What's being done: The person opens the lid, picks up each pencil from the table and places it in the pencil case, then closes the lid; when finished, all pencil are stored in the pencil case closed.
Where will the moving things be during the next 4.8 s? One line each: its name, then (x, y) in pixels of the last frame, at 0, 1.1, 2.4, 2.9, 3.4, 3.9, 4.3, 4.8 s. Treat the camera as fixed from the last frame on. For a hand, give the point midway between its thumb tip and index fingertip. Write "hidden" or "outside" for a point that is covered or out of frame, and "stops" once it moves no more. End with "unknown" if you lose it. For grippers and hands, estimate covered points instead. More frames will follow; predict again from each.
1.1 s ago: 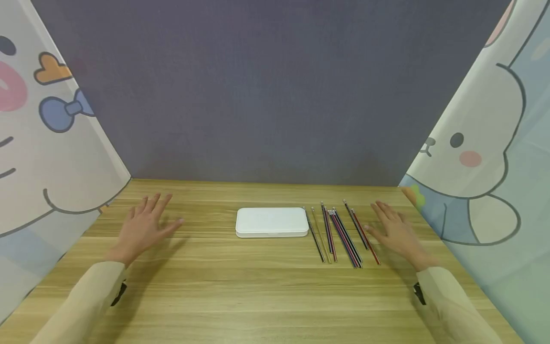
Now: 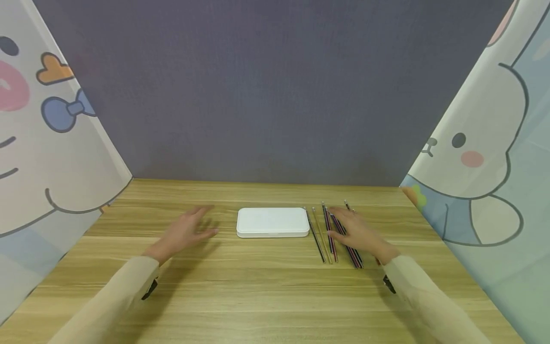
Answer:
left hand: (210, 221) (236, 224) (240, 226) stops
right hand: (329, 223) (285, 225) (272, 228) stops

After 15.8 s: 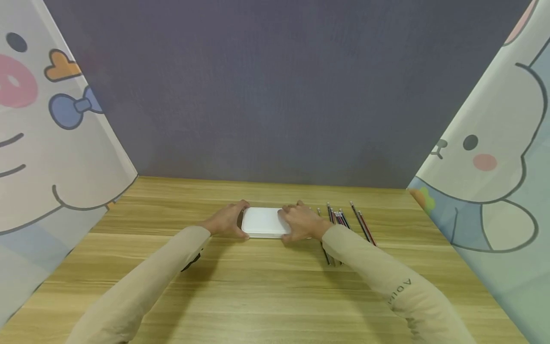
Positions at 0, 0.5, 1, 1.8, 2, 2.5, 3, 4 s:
right hand: (279, 230) (279, 233) (280, 237) (283, 233) (283, 232) (284, 232) (281, 233) (284, 215)

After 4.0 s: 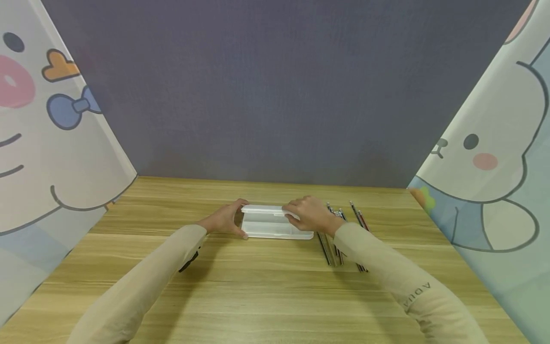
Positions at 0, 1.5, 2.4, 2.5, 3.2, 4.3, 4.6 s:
white hinged pencil case: (278, 221) (277, 212) stops
right hand: (283, 215) (284, 186) (284, 181) (284, 181) (284, 182) (310, 186) (319, 198)

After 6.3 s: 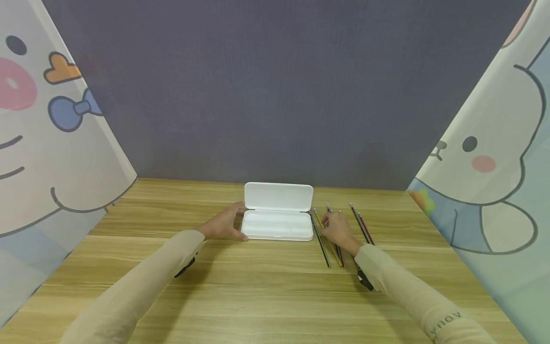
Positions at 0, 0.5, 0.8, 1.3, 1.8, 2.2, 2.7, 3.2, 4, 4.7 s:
yellow pencil: (327, 236) (332, 225) (333, 224) (332, 225) (313, 223) (299, 218) (285, 216) (279, 216) (276, 219) (276, 220)
right hand: (324, 231) (330, 222) (330, 221) (328, 224) (307, 225) (291, 220) (278, 217) (271, 219) (272, 220) (288, 218)

